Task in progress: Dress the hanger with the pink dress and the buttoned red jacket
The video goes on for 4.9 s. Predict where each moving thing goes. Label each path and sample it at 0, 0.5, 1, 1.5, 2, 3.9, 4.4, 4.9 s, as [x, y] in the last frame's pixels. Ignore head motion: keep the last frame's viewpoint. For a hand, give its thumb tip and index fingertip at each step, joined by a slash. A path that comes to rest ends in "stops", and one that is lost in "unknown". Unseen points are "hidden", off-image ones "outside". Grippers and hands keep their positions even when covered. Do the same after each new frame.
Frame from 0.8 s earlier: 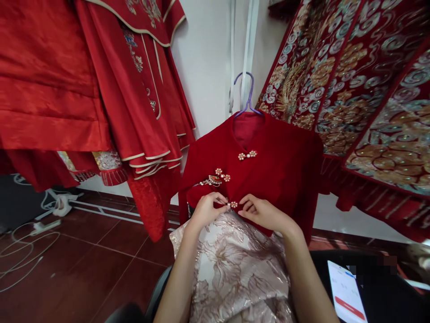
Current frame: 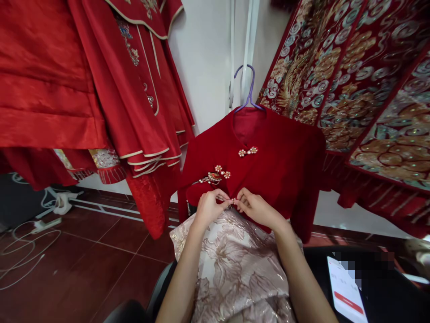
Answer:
red velvet jacket with flower clasps: [254, 169] [254, 168] [254, 166] [266, 166] [277, 167] [258, 142] [315, 186] [199, 187]
pink floral brocade dress: [239, 267] [239, 267] [239, 267] [239, 267] [239, 267] [241, 237] [234, 229] [231, 225]
purple wire hanger: [249, 100] [249, 100] [249, 100] [249, 100] [249, 100] [249, 111] [248, 110] [246, 110]
left hand: [232, 202]/[229, 201] [219, 169]/[225, 166] [224, 170]/[229, 170] [253, 155]/[252, 153] [253, 155]/[252, 151] [215, 137]/[214, 138] [208, 142]/[204, 155] [211, 140]/[206, 148]
right hand: [235, 201]/[239, 203] [245, 204]/[247, 204] [243, 206]/[246, 207] [299, 206]/[303, 208] [313, 202]/[308, 199] [280, 112]/[283, 136] [298, 130]/[296, 149] [285, 131]/[301, 130]

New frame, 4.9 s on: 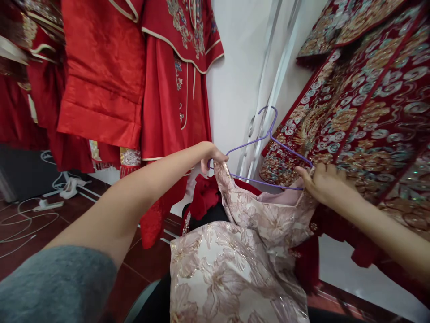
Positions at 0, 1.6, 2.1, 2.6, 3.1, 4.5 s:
pink floral brocade dress: [243, 249] [246, 256] [251, 266] [252, 264] [255, 264] [250, 250]
left hand: [228, 161]/[221, 167] [198, 183]/[207, 183] [242, 157]/[240, 171] [225, 169]/[232, 172] [232, 173]/[238, 177] [213, 151]/[215, 149]

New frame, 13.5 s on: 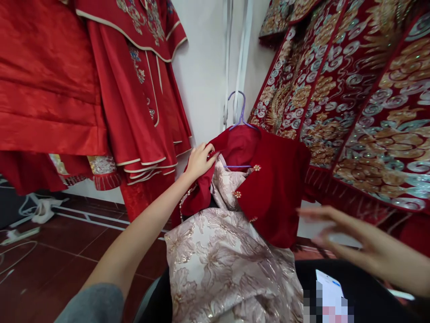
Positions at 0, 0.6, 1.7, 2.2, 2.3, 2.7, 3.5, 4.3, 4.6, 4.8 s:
red velvet jacket with flower clasps: [255, 184] [251, 181] [245, 184] [245, 186] [245, 186] [245, 185] [245, 185] [244, 179] stops
left hand: [217, 154]/[213, 153] [214, 171]/[211, 167] [231, 169]/[231, 163] [232, 172]/[232, 163] [232, 171]/[233, 164] [236, 168]/[234, 167] [237, 165]/[236, 166] [225, 184]/[232, 184] [215, 182]/[220, 185] [215, 186]/[216, 186]
right hand: [325, 252]/[311, 227] [251, 171]/[258, 170] [241, 166]/[241, 163] [242, 165]/[240, 163] [241, 166]/[240, 163] [241, 164]/[241, 162] [243, 167]/[245, 159] [247, 198]/[243, 195] [223, 202]/[234, 185] [223, 200]/[228, 185]

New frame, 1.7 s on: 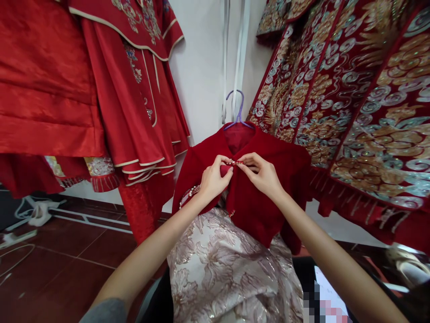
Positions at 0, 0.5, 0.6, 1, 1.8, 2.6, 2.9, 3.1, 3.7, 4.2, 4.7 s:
left hand: [231, 169]/[231, 163] [231, 172]/[232, 163] [232, 171]/[232, 164] [236, 168]/[233, 166] [236, 165]/[236, 166] [225, 184]/[232, 183] [214, 182]/[220, 185] [215, 186]/[215, 186] [208, 184]/[196, 173] [209, 186]/[206, 179] [210, 182]/[209, 178]
right hand: [241, 166]/[240, 163] [241, 165]/[239, 163] [241, 165]/[240, 162] [241, 164]/[240, 161] [242, 166]/[244, 158] [247, 197]/[243, 195] [223, 202]/[234, 184] [223, 200]/[228, 184] [233, 196]/[237, 192] [222, 189]/[223, 186] [215, 182]/[215, 181]

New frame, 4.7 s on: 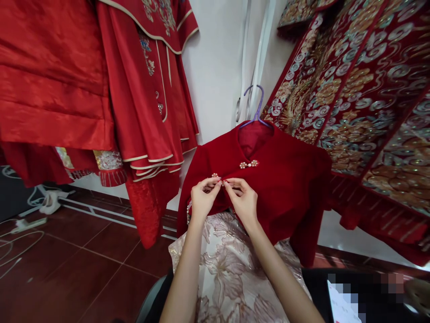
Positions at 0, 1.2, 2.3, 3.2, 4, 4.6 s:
left hand: [222, 183]/[220, 178] [208, 203]/[211, 196] [222, 215]/[223, 208] [224, 213]/[223, 211] [217, 201]/[216, 203] [216, 213]/[226, 209]
right hand: [228, 184]/[227, 182] [244, 218]/[244, 212] [228, 208]/[227, 204] [228, 208]/[226, 206] [245, 233]/[246, 217] [231, 217]/[232, 207]

